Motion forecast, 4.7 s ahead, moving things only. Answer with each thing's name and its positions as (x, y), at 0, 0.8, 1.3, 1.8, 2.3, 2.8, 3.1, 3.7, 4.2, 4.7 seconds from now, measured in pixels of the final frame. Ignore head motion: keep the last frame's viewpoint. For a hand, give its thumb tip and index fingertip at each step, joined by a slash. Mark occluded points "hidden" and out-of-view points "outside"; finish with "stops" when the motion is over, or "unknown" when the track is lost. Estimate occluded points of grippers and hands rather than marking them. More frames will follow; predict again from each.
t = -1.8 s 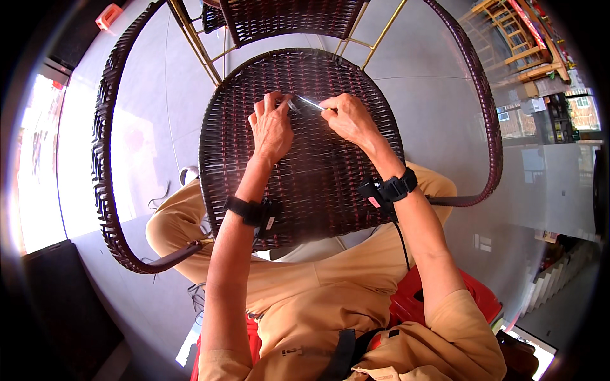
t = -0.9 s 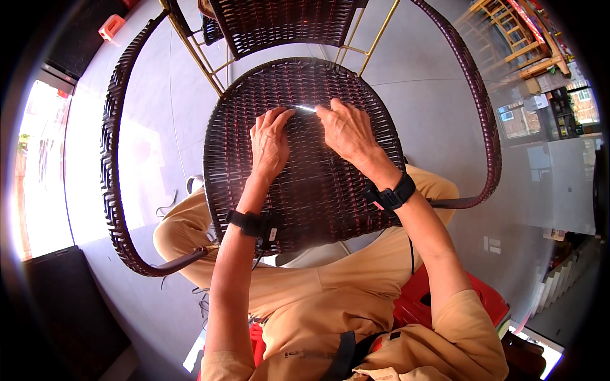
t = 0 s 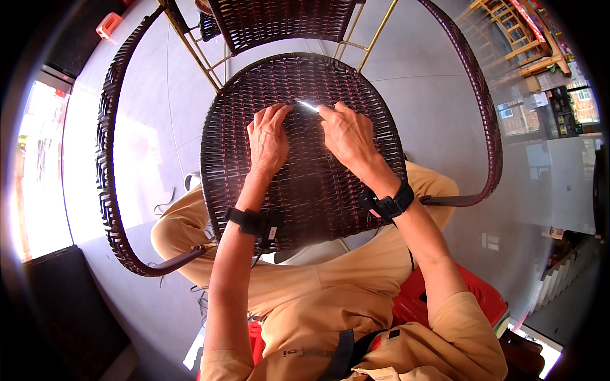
screwdriver with yellow and black handle: (317, 110) (319, 112) (307, 108) (307, 104) (300, 106) (309, 103) (323, 106) (330, 101) (330, 100) (309, 105)
left hand: (278, 127)/(289, 106) (279, 125)/(290, 105) (278, 126)/(289, 105) (278, 121)/(289, 105) (286, 115)/(289, 107) stops
right hand: (327, 120)/(326, 113) (324, 121)/(323, 117) (298, 114)/(310, 114) (299, 111)/(308, 115) (295, 115)/(304, 116) (300, 104)/(308, 105) (327, 105)/(330, 111) (325, 97)/(324, 105) (325, 92)/(321, 105) (297, 113)/(302, 117)

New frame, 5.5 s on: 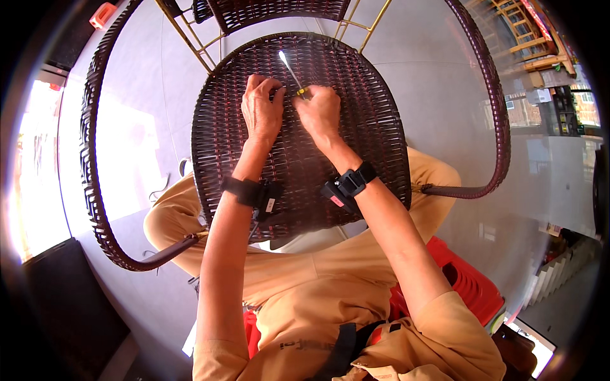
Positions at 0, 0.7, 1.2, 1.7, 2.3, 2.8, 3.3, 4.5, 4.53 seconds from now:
screwdriver with yellow and black handle: (300, 89) (318, 90) (306, 83) (297, 84) (307, 88) (317, 68) (341, 80) stops
left hand: (282, 90)/(279, 85) (284, 92)/(283, 89) (283, 91)/(282, 90) (279, 91)/(279, 88) (277, 91)/(276, 88) (290, 102)/(285, 90) (287, 104)/(286, 89) stops
right hand: (296, 97)/(304, 101) (329, 87)/(331, 98) (317, 76)/(325, 83) (313, 73)/(311, 74) (314, 91)/(312, 88) (323, 77)/(324, 66) (296, 98)/(302, 98) (296, 80)/(299, 82) (296, 79)/(299, 81)

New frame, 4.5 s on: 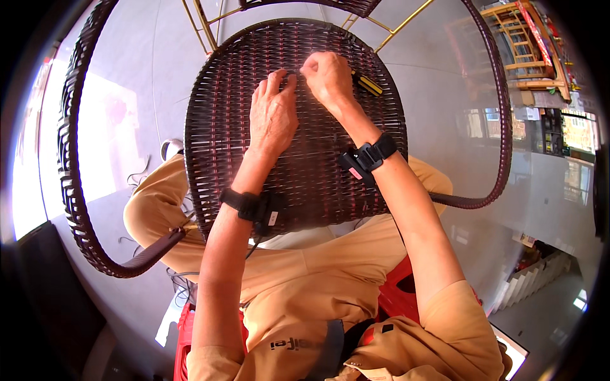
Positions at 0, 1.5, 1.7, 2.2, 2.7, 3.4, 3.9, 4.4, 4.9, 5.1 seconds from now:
screwdriver with yellow and black handle: (358, 77) (349, 73) (349, 73) (328, 76) (324, 75) (325, 74) (316, 73) (306, 69) (301, 62) (297, 59)
right hand: (303, 68)/(307, 70) (356, 75)/(359, 61) (354, 81)/(350, 66) (343, 83)/(336, 70) (341, 78)/(331, 70) (338, 77)/(327, 69) (310, 80)/(317, 73) (306, 76)/(313, 73) (299, 69)/(308, 67) (297, 62)/(308, 63)

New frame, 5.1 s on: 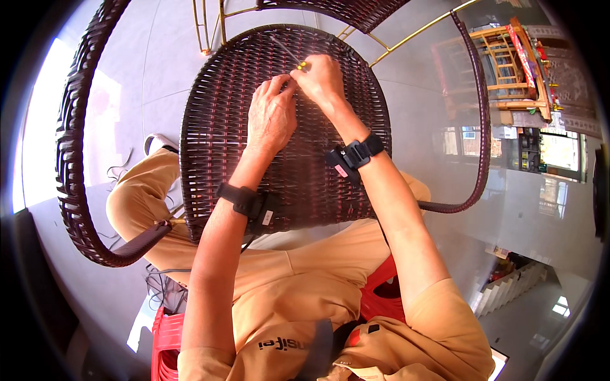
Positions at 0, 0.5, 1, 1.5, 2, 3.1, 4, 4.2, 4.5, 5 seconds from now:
screwdriver with yellow and black handle: (299, 64) (310, 95) (299, 83) (294, 84) (341, 85) (306, 81) (302, 81) (303, 81) (302, 82) (298, 77)
left hand: (290, 99)/(293, 80) (290, 98)/(291, 83) (289, 97)/(292, 85) (296, 102)/(295, 88) (286, 94)/(291, 81) (284, 97)/(290, 83) (283, 89)/(285, 71) stops
right hand: (296, 68)/(305, 69) (315, 97)/(310, 87) (311, 89)/(306, 83) (295, 103)/(297, 95) (332, 107)/(339, 85) (299, 87)/(309, 90) (295, 89)/(305, 88) (296, 89)/(305, 88) (297, 91)/(305, 88) (294, 88)/(300, 86)

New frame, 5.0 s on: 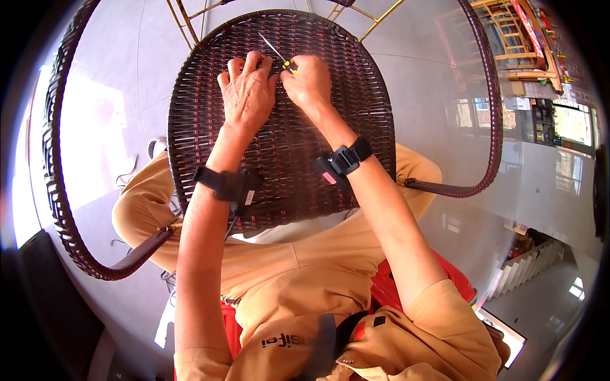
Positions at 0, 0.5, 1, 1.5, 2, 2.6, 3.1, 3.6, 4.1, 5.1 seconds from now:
screwdriver with yellow and black handle: (285, 62) (317, 64) (335, 72) hidden hidden (354, 89) stops
left hand: (273, 76)/(269, 58) (274, 80)/(271, 58) (273, 80)/(280, 64) (272, 80)/(271, 64) (269, 80)/(272, 67) (269, 81)/(272, 69) (269, 76)/(265, 54) (266, 76)/(260, 53) (268, 80)/(268, 60) (268, 77)/(265, 56)
right hand: (283, 74)/(289, 71) (309, 66)/(316, 69) (336, 75)/(336, 61) (298, 53)/(286, 49) (286, 54)/(278, 57) (287, 63)/(286, 60) (297, 50)/(292, 44) (288, 48)/(272, 49) (288, 55)/(279, 59) (294, 56)/(290, 51)

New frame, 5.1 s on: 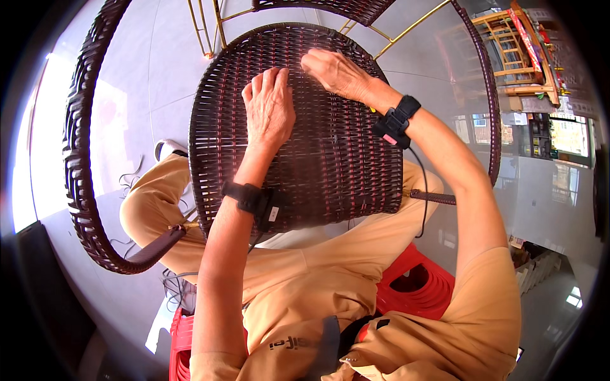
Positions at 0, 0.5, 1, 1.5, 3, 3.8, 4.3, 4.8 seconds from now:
screwdriver with yellow and black handle: (372, 109) (372, 109) (372, 109) (372, 109) (341, 84) (345, 82) (349, 85) (376, 78)
left hand: (287, 87)/(285, 67) (284, 86)/(295, 70) (289, 76)/(292, 74) (303, 78)/(292, 74) (301, 88)/(280, 72) (290, 77)/(290, 70) (285, 68)/(288, 68) (284, 68)/(288, 67)
right hand: (311, 70)/(307, 65) (311, 73)/(312, 74) (310, 78)/(308, 76) (328, 89)/(324, 81) (337, 89)/(330, 79) (333, 88)/(326, 80) (333, 88)/(327, 80) (357, 78)/(355, 68)

